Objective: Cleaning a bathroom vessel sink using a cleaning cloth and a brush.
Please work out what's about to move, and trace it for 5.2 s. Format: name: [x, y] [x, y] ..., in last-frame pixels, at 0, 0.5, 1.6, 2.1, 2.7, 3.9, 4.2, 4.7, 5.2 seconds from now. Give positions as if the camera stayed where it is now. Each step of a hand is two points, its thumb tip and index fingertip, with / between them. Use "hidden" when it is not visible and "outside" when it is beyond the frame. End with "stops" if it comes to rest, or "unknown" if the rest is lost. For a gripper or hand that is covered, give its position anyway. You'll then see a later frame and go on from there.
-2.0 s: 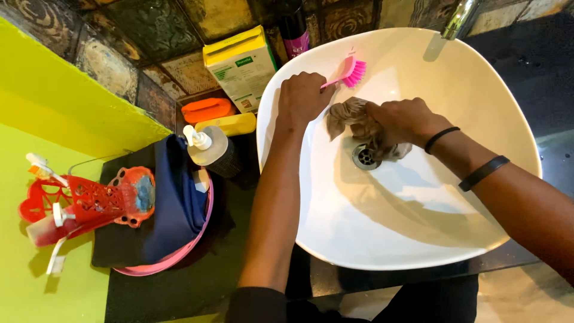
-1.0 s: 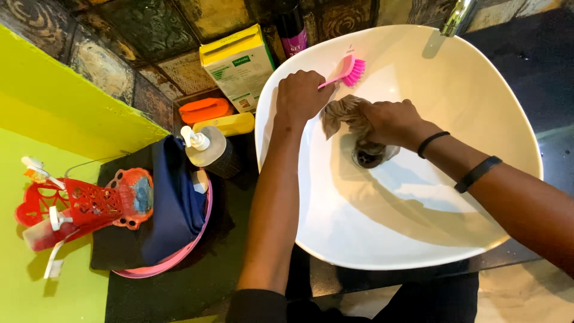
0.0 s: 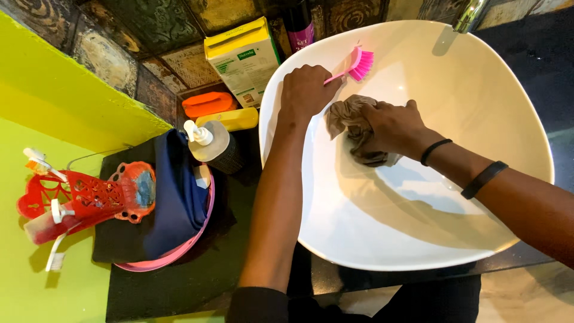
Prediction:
brown cleaning cloth: [360, 131] [370, 97] [370, 173] [371, 160] [389, 120] [385, 128] [384, 128] [387, 140] [383, 141]
right hand: [361, 154]/[366, 117] [383, 91]/[395, 77] [384, 150]/[358, 158] [386, 135]/[381, 135] [402, 85]/[409, 67] [377, 102]/[380, 104] [378, 90]/[381, 85] [354, 154]/[349, 147] [354, 154]/[353, 150]

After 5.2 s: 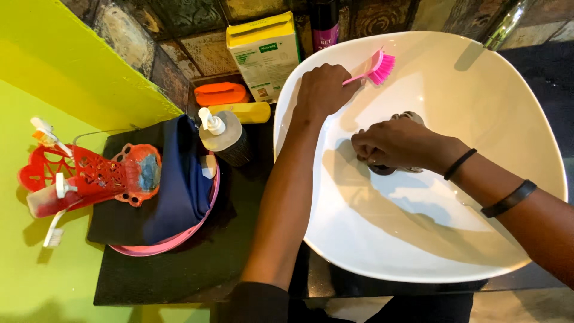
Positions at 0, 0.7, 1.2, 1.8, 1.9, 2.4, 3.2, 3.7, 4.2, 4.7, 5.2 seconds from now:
brown cleaning cloth: [401, 148] [410, 145] [431, 154] [430, 154] [430, 154] [431, 156] [430, 159] [430, 158] [432, 160] [430, 158] [427, 160]
right hand: [370, 158]/[369, 154] [398, 128]/[396, 126] [396, 141]/[396, 142] [397, 145]/[393, 145] [397, 142]/[393, 142] [397, 147]/[396, 146] [401, 144]/[399, 150] [398, 144]/[397, 147] [418, 147]/[421, 146] [402, 145]/[400, 145] [408, 158]/[412, 157]

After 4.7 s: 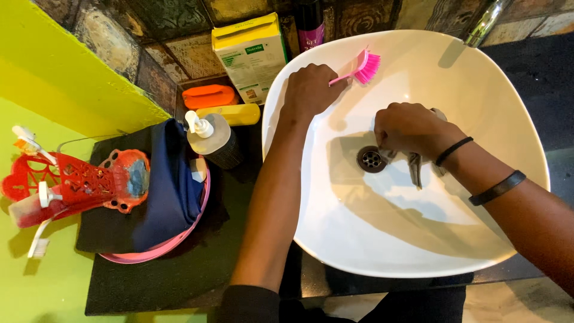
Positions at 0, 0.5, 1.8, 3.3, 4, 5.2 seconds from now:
brown cleaning cloth: [416, 156] [413, 159] [407, 195] [389, 117] [398, 125] [397, 123]
pink scrub brush: [359, 70] [357, 71] [360, 69] [364, 74] [365, 78] [363, 93]
left hand: [348, 84]/[333, 87] [346, 84]/[332, 89] [350, 81]/[334, 85] [351, 84]/[331, 89] [346, 84]/[331, 85] [353, 98]/[323, 88]
right hand: [388, 144]/[387, 144] [395, 156]/[398, 155] [397, 204]/[398, 192] [376, 114]/[398, 111] [382, 115]/[397, 110] [379, 119]/[398, 110]

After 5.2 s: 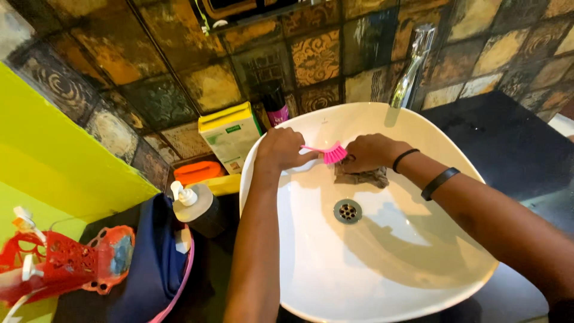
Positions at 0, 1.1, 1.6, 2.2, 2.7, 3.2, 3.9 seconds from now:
brown cleaning cloth: [361, 174] [359, 174] [356, 174] [355, 170] [344, 166] [331, 193] [343, 161]
pink scrub brush: [326, 153] [321, 156] [318, 156] [316, 150] [308, 150] [296, 151] [305, 145]
left hand: [318, 158]/[293, 152] [313, 164]/[290, 155] [309, 163]/[289, 153] [302, 156]/[286, 150] [286, 148]/[279, 144] [273, 147]/[266, 147] [285, 144]/[277, 147]
right hand: [343, 172]/[359, 164] [341, 170]/[349, 160] [341, 173]/[347, 164] [339, 169]/[350, 159] [332, 158]/[353, 149] [324, 181]/[337, 176] [337, 171]/[323, 163]

